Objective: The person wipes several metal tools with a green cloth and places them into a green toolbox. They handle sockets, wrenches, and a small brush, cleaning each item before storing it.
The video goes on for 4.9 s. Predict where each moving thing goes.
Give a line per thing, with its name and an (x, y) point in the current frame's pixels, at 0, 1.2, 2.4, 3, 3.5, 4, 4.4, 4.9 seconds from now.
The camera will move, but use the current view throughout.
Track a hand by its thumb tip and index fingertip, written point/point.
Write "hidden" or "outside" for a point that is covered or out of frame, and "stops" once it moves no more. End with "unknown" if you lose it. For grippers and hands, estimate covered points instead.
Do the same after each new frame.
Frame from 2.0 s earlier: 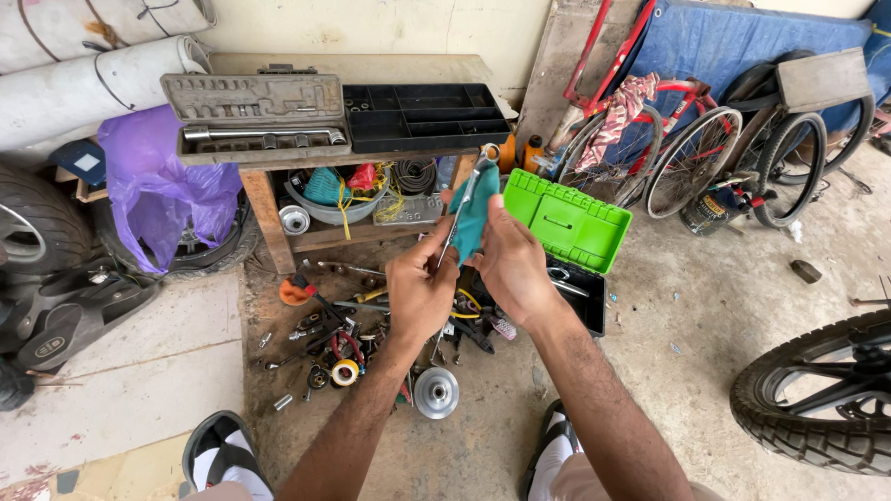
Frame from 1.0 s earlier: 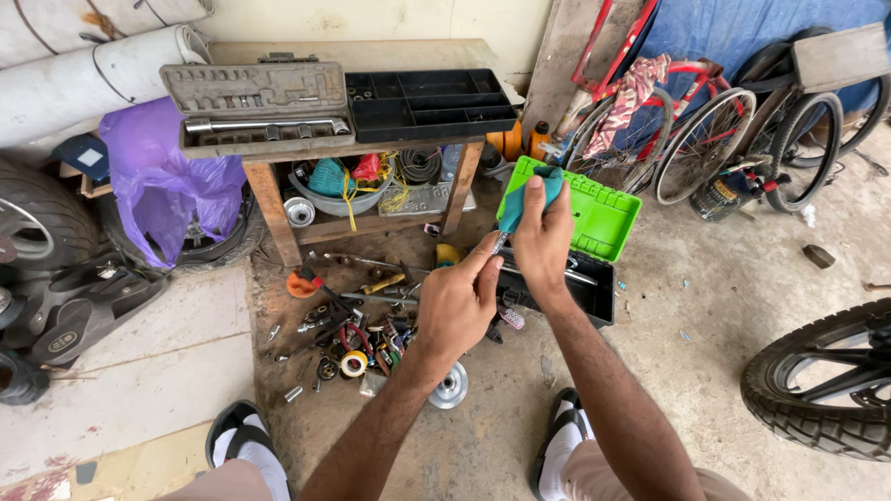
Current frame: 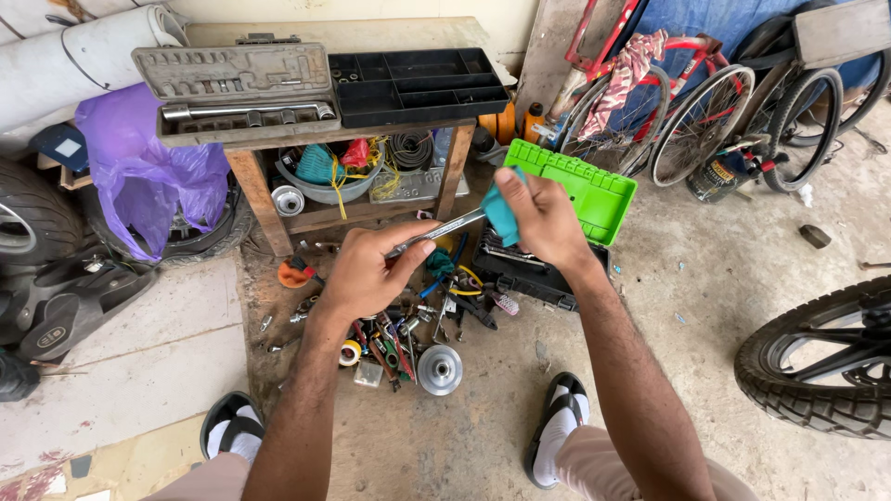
steel wrench: (448, 227) (558, 257) (530, 252) (528, 253) (519, 255) stops
teal green cloth: (501, 210) (609, 284) (546, 285) (543, 282) (547, 288) (538, 276) (483, 295) (412, 338)
left hand: (433, 249)/(438, 225) (532, 269)/(529, 265) (493, 259)/(493, 261) (490, 254)/(490, 256) (489, 253)/(490, 251) (497, 259)/(497, 259) (450, 274)/(452, 271) (374, 310)/(378, 307)
right hand: (505, 173)/(508, 211) (578, 264)/(578, 266) (538, 267)/(535, 274) (537, 263)/(537, 268) (539, 271)/(539, 272) (527, 267)/(527, 264) (478, 300)/(477, 297) (403, 345)/(409, 340)

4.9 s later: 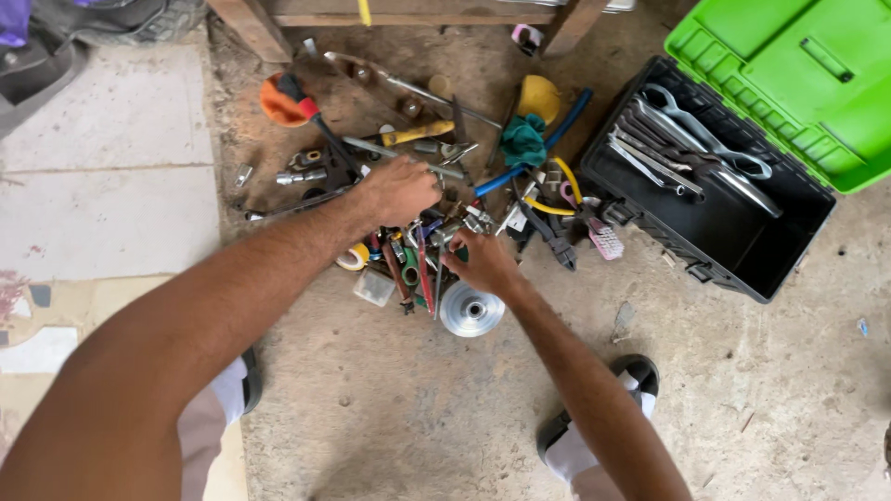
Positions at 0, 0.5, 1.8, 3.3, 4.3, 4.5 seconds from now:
red toothbrush: (423, 269) (434, 249) (440, 214) (443, 207) (456, 223) (453, 230)
left hand: (415, 204)/(422, 199) (374, 238)/(388, 214) (379, 263)/(388, 232) (413, 243)/(418, 224) (408, 223)/(410, 214) (399, 231)/(414, 220)
right hand: (445, 261)/(455, 253) (433, 264)/(455, 251) (427, 234)/(441, 233) (427, 224)/(434, 227) (432, 226)/(442, 226) (430, 243)/(436, 241)

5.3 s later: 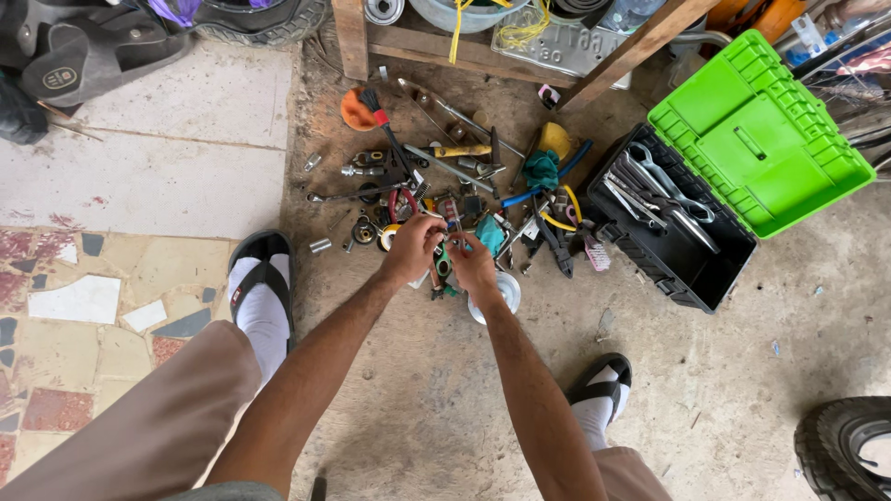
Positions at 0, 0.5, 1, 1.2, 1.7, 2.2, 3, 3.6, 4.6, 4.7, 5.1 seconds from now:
red toothbrush: (457, 230) (443, 243) (473, 215) (486, 222) (467, 250) (466, 256) (502, 290) (520, 349) (576, 323) (548, 314) (510, 342)
small metal socket: (436, 227) (414, 221) (440, 193) (448, 200) (423, 218) (388, 228) (410, 269) (425, 293) (451, 291) (465, 289) (428, 263)
left hand: (441, 236)/(443, 226) (417, 223)/(418, 213) (437, 191)/(438, 179) (444, 196)/(449, 181) (416, 215)/(426, 201) (396, 239)/(392, 210) (432, 283)/(399, 227) (447, 306)/(442, 258) (480, 320)/(455, 259) (486, 316)/(464, 254) (407, 249)/(416, 233)
right hand: (446, 246)/(446, 239) (441, 251)/(440, 246) (473, 227)/(470, 222) (483, 236)/(487, 224) (468, 268)/(476, 249) (463, 274)/(469, 252) (497, 309)/(506, 278) (512, 359)/(512, 331) (568, 348)/(577, 314) (543, 340)/(550, 308) (502, 367)/(509, 333)

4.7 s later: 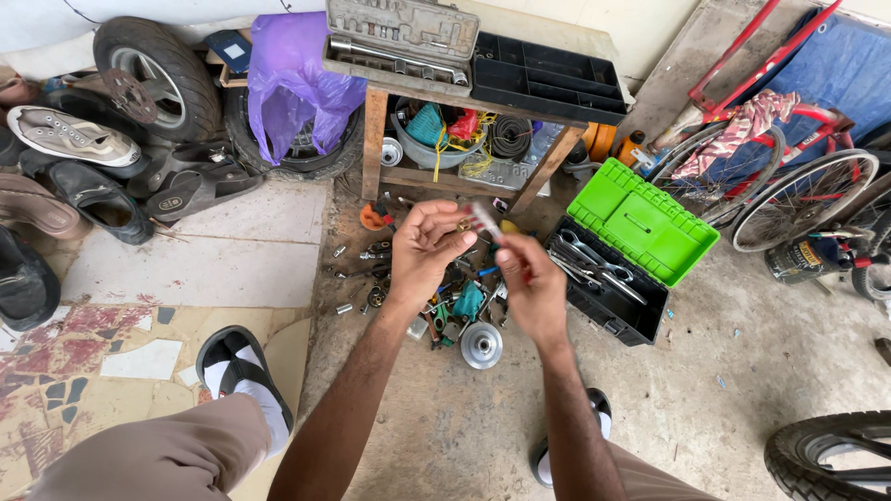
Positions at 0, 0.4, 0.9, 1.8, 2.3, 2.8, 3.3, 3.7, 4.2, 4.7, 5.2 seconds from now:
red toothbrush: (501, 239) (484, 250) (495, 244) (500, 249) (495, 253) (496, 255) (489, 259) (494, 261) (524, 264) stops
small metal socket: (458, 225) (439, 219) (465, 228) (471, 235) (455, 232) (448, 223) (443, 233) (455, 242) (472, 238) (468, 247) (470, 248)
left hand: (470, 237)/(456, 208) (429, 210)/(432, 206) (454, 219)/(460, 224) (444, 222)/(475, 216) (443, 222)/(446, 220) (455, 226)/(450, 210) (445, 223)/(458, 221) (436, 213)/(457, 234) (475, 242)/(462, 240) (483, 260)/(471, 239) (477, 265)/(482, 238)
right hand: (501, 252)/(502, 238) (482, 263)/(483, 248) (493, 257)/(499, 240) (496, 258)/(500, 249) (496, 264)/(500, 251) (496, 266)/(501, 253) (487, 273)/(489, 259) (494, 272)/(498, 253) (513, 266)/(518, 254) (518, 263)/(524, 260) (509, 270)/(521, 261)

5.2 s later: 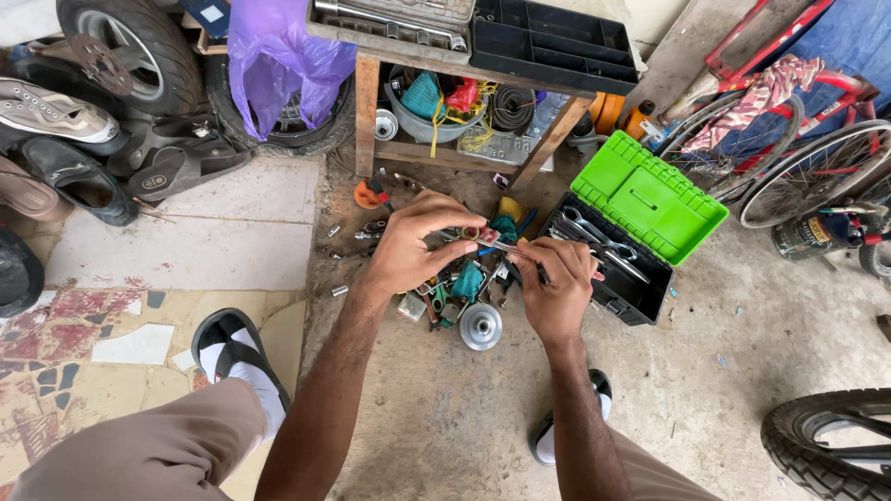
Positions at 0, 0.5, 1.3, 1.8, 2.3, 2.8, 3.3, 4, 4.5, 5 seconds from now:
red toothbrush: (523, 252) (517, 261) (525, 246) (509, 248) (501, 253) (495, 256) (499, 252) (507, 252) (501, 257) (487, 259)
small metal socket: (469, 232) (475, 236) (452, 209) (467, 227) (467, 228) (457, 223) (454, 223) (466, 225) (454, 225) (455, 235)
left hand: (476, 251)/(482, 223) (469, 244)/(473, 224) (455, 223)/(440, 200) (475, 248)/(463, 201) (471, 244)/(453, 197) (461, 231)/(453, 200) (456, 218)/(461, 219) (474, 233)/(460, 223) (454, 215)/(460, 215) (437, 207)/(463, 237)
right hand: (510, 256)/(522, 246) (504, 267)/(512, 248) (528, 260)/(519, 246) (507, 260)/(509, 240) (499, 265)/(502, 246) (493, 271)/(497, 249) (495, 265)/(502, 244) (504, 266)/(510, 245) (495, 269)/(502, 251) (484, 270)/(491, 253)

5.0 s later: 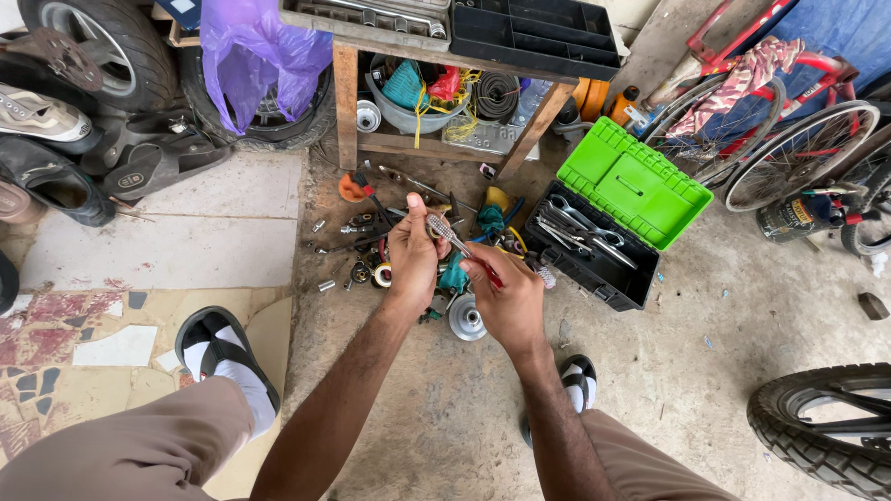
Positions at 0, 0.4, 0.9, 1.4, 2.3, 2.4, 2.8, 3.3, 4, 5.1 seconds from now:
red toothbrush: (466, 250) (466, 252) (484, 236) (577, 223) (610, 140) (610, 125) (561, 100) (515, 28) outside outside
small metal socket: (434, 227) (432, 228) (450, 221) (543, 209) (598, 147) (594, 130) (551, 80) (496, 19) outside hidden
left hand: (414, 199)/(442, 229) (402, 191)/(438, 232) (426, 181)/(448, 223) (529, 159)/(552, 211) (552, 113)/(553, 169) (538, 112)/(539, 165) (517, 117)/(509, 139) (464, 70)/(451, 44) (464, 94)/(460, 36) (470, 61)/(458, 33)
right hand: (464, 262)/(470, 244) (464, 265)/(471, 246) (483, 256)/(479, 244) (536, 231)/(544, 194) (580, 156)/(591, 146) (577, 139)/(588, 126) (545, 90)/(554, 74) (492, 25)/(504, 16) outside outside

